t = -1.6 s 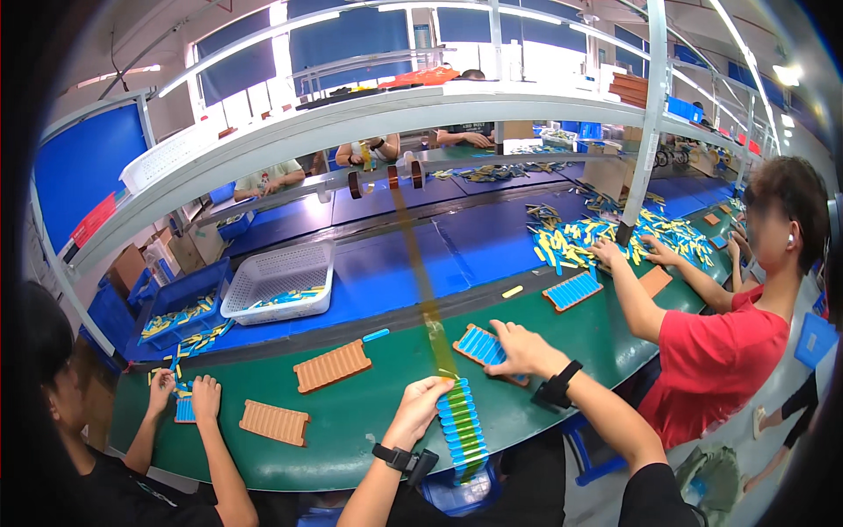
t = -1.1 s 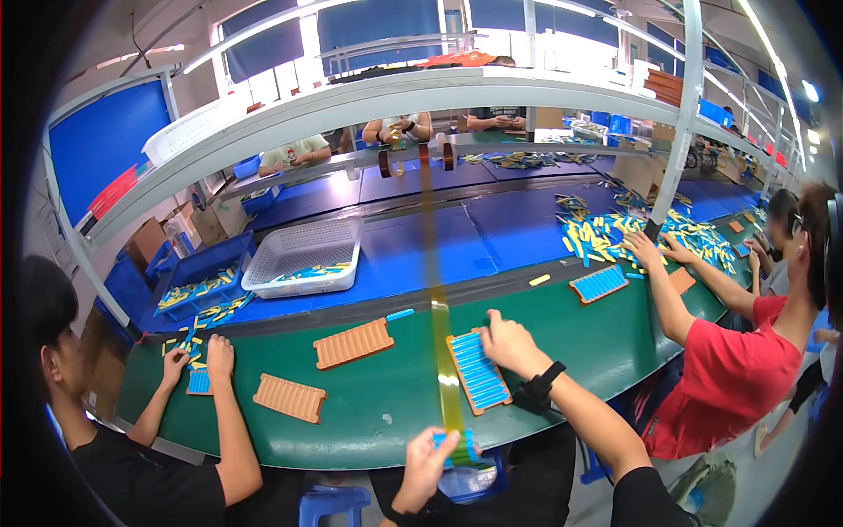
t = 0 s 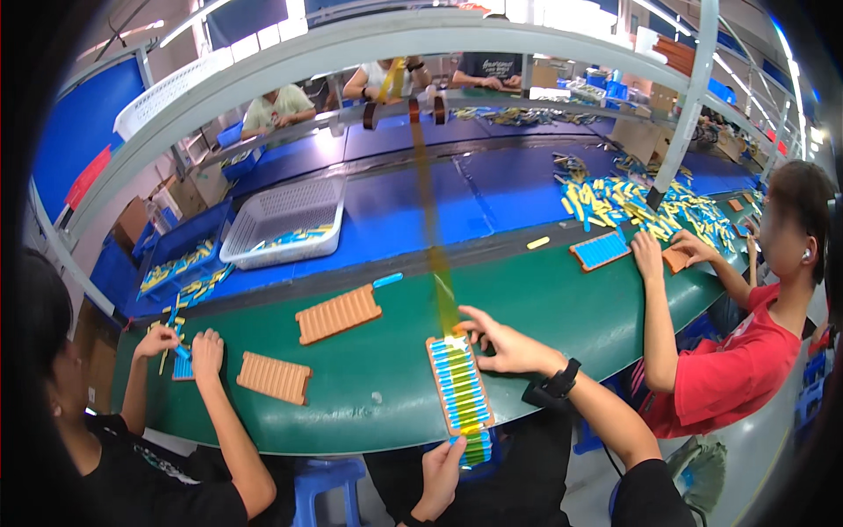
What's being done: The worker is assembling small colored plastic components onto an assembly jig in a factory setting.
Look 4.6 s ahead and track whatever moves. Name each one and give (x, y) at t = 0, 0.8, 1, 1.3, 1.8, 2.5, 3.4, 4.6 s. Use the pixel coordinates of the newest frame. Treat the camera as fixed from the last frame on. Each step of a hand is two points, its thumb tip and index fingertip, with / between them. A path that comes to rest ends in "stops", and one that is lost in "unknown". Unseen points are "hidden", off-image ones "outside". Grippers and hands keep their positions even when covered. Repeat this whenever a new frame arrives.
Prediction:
amber tape strip with blue plastic pieces: (473, 445) (474, 448) (474, 449) (472, 450) (473, 446) (465, 420) (438, 382) (433, 391)
orange grooved assembly jig: (460, 383) (458, 390) (455, 388) (455, 388) (455, 388) (455, 388) (479, 360) (613, 328)
orange grooved assembly jig: (601, 249) (601, 249) (601, 249) (601, 249) (601, 249) (601, 249) (601, 249) (514, 310)
left hand: (460, 443)/(470, 442) (461, 442)/(475, 444) (462, 442)/(476, 445) (460, 443)/(475, 445) (461, 442)/(475, 444) (459, 434)/(474, 436) (425, 401)/(435, 390) (416, 383)/(425, 376)
right hand: (474, 366)/(463, 307) (480, 373)/(481, 314) (483, 373)/(482, 319) (482, 417)/(459, 385) (481, 428)/(457, 406) (459, 331)/(443, 309) (465, 402)/(459, 374) (526, 331)/(513, 293)

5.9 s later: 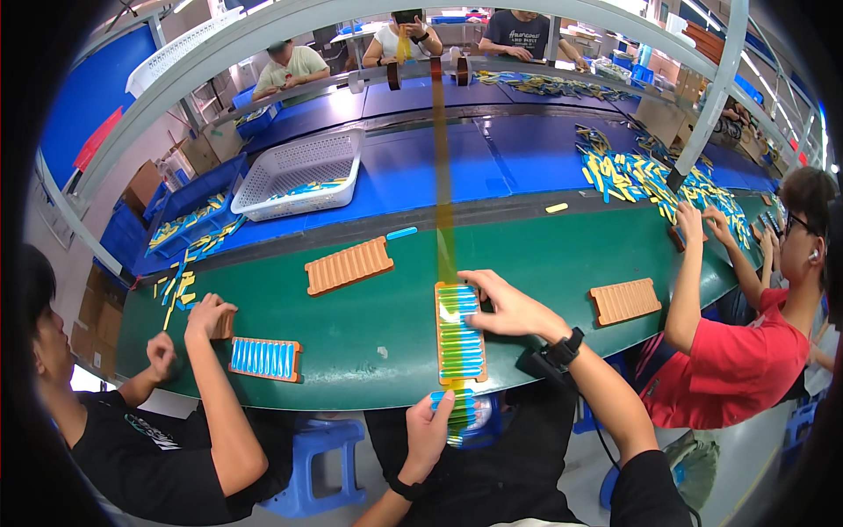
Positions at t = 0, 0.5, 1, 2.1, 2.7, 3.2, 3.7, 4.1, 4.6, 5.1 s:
amber tape strip with blue plastic pieces: (456, 414) (453, 407) (467, 405) (464, 408) (468, 407) (470, 408) (468, 402) (467, 391) (466, 380) (467, 395)
right hand: (473, 317)/(465, 279) (476, 375)/(470, 280) (486, 357)/(480, 275) (480, 370)/(478, 284) (482, 342)/(485, 283) (480, 392)/(452, 359) (472, 336)/(452, 310) (460, 286)/(456, 267) (483, 322)/(475, 300) (484, 371)/(466, 356)

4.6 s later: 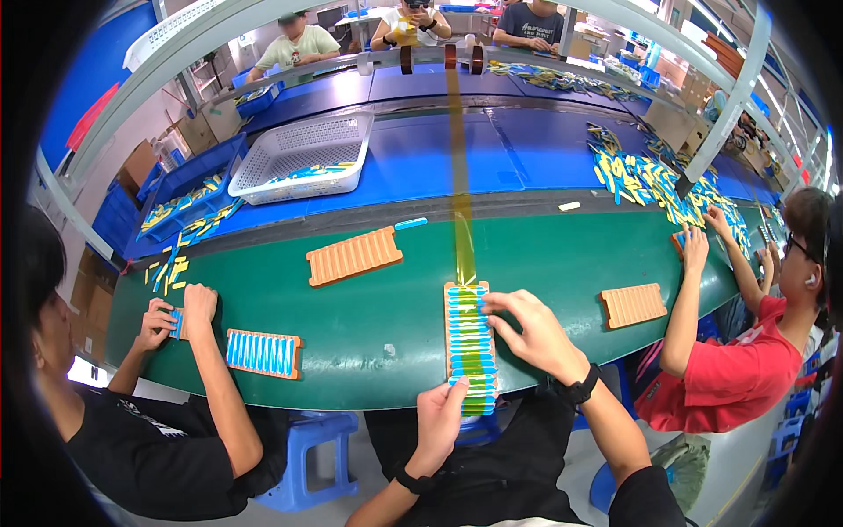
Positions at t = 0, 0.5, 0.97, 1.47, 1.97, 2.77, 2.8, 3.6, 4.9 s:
amber tape strip with blue plastic pieces: (474, 379) (474, 395) (475, 399) (473, 401) (474, 396) (476, 378) (475, 378) (477, 372) (472, 363)
right hand: (495, 320)/(488, 297) (493, 371)/(477, 355) (513, 383)/(475, 359) (511, 400)/(475, 370) (503, 379)/(475, 348) (501, 360)/(471, 332) (499, 360)/(472, 329) (504, 341)/(475, 316) (499, 322)/(473, 295)

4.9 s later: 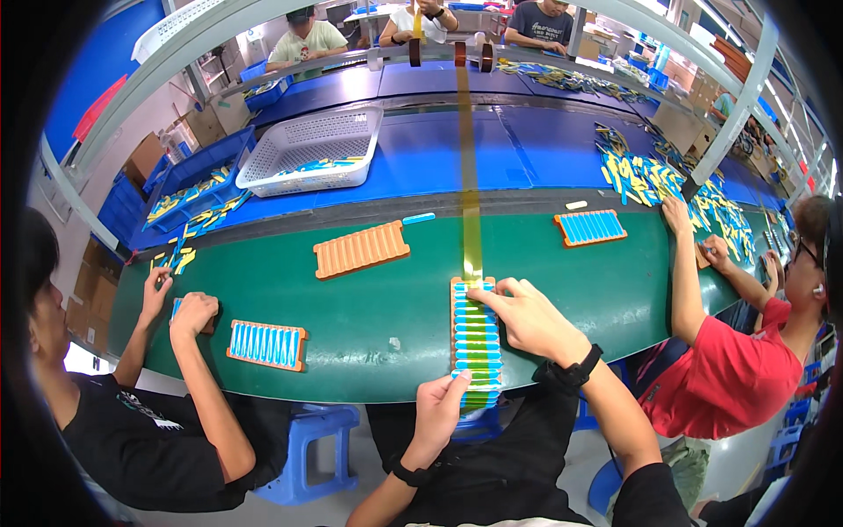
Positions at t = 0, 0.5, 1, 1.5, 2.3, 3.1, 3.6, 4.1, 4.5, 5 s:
amber tape strip with blue plastic pieces: (477, 358) (477, 356) (477, 352) (477, 354) (464, 332) (472, 335) (466, 337) (452, 322) (452, 344) (464, 409)
orange grooved assembly jig: (474, 332) (474, 332) (474, 332) (474, 332) (503, 318) (629, 298) stops
orange grooved assembly jig: (590, 228) (590, 228) (590, 228) (590, 228) (590, 228) (588, 227) (526, 272) (486, 311) (475, 314) (475, 314)
left hand: (465, 374)/(483, 379) (465, 368)/(484, 372) (464, 368)/(482, 376) (463, 368)/(480, 379) (440, 365)/(449, 359) (462, 348)/(468, 328) (460, 344)/(466, 324) (438, 245)/(452, 249) (445, 277)/(453, 286) (465, 403)/(467, 403)
right hand: (505, 318)/(479, 290) (506, 315)/(481, 284) (499, 319)/(477, 286) (505, 318)/(478, 285) (477, 359)/(477, 326) (607, 249)/(609, 199) (558, 301)/(564, 260) (482, 365)/(513, 329) (520, 321)/(519, 319) (516, 313)/(509, 304)

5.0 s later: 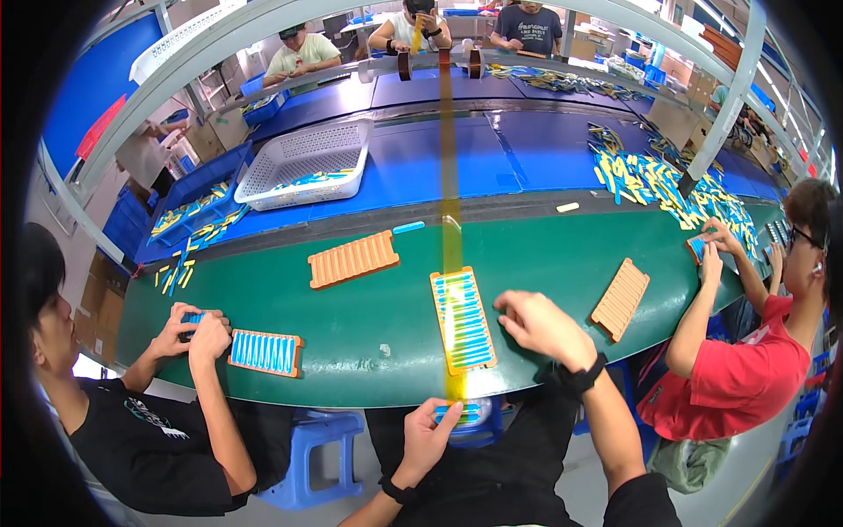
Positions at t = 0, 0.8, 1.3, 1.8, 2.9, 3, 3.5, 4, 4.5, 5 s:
amber tape strip with blue plastic pieces: (457, 414) (471, 417) (474, 416) (474, 415) (474, 385) (472, 376) (463, 339) (441, 343) (427, 334) (421, 330)
orange grooved assembly jig: (462, 320) (467, 344) (462, 342) (462, 342) (462, 342) (462, 342) (460, 329) (535, 268) (564, 261) (564, 261)
orange grooved assembly jig: (203, 327) (203, 327) (203, 327) (203, 327) (203, 327) (203, 327) (203, 327) (203, 327) (203, 327) (336, 320)
left hand: (458, 408)/(461, 407) (463, 407)/(474, 406) (462, 405)/(475, 409) (464, 405)/(476, 414) (464, 388)/(480, 394) (464, 384)/(480, 389) (448, 360)/(458, 347) (422, 352)/(437, 349) (349, 384)/(424, 347) (363, 370)/(400, 329)
right hand: (508, 318)/(501, 309) (494, 319)/(482, 269) (499, 326)/(493, 280) (486, 406)/(464, 380) (474, 288)/(466, 279) (478, 291)/(474, 279) (478, 367)/(476, 342) (506, 301)/(522, 270) (335, 347)/(314, 287) (369, 337)/(352, 299)

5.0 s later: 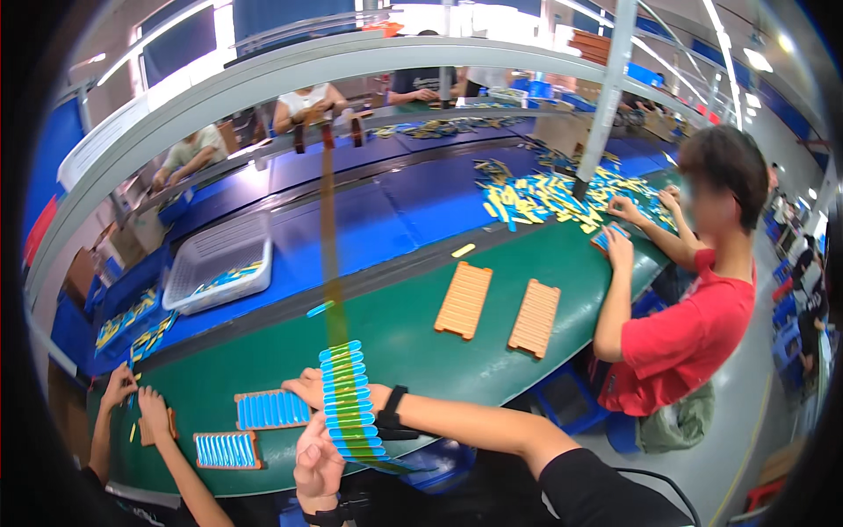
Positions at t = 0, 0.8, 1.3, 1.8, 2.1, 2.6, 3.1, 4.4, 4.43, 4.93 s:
amber tape strip with blue plastic pieces: (350, 402) (359, 411) (410, 468) (418, 467) (419, 465) (421, 461) (421, 462) (399, 432) (397, 431) (370, 411)
orange grooved assembly jig: (274, 410) (372, 386) (376, 371) (380, 372) (383, 394) (380, 410) stops
left hand: (310, 448)/(334, 405) (336, 353)/(349, 353) (406, 458)/(416, 453) (408, 459)/(419, 457) (401, 461)/(415, 458) (403, 456)/(419, 458) (401, 454)/(419, 462) (395, 444)/(409, 440) (394, 442)/(408, 438) (369, 444)/(379, 438)
right hand: (312, 418)/(287, 387) (393, 430)/(397, 382) (406, 415)/(405, 367) (397, 340)/(372, 303) (401, 366)/(372, 322) (402, 381)/(387, 342) (423, 445)/(387, 430) (409, 342)/(404, 323) (411, 348)/(405, 330) (402, 416)/(396, 394)

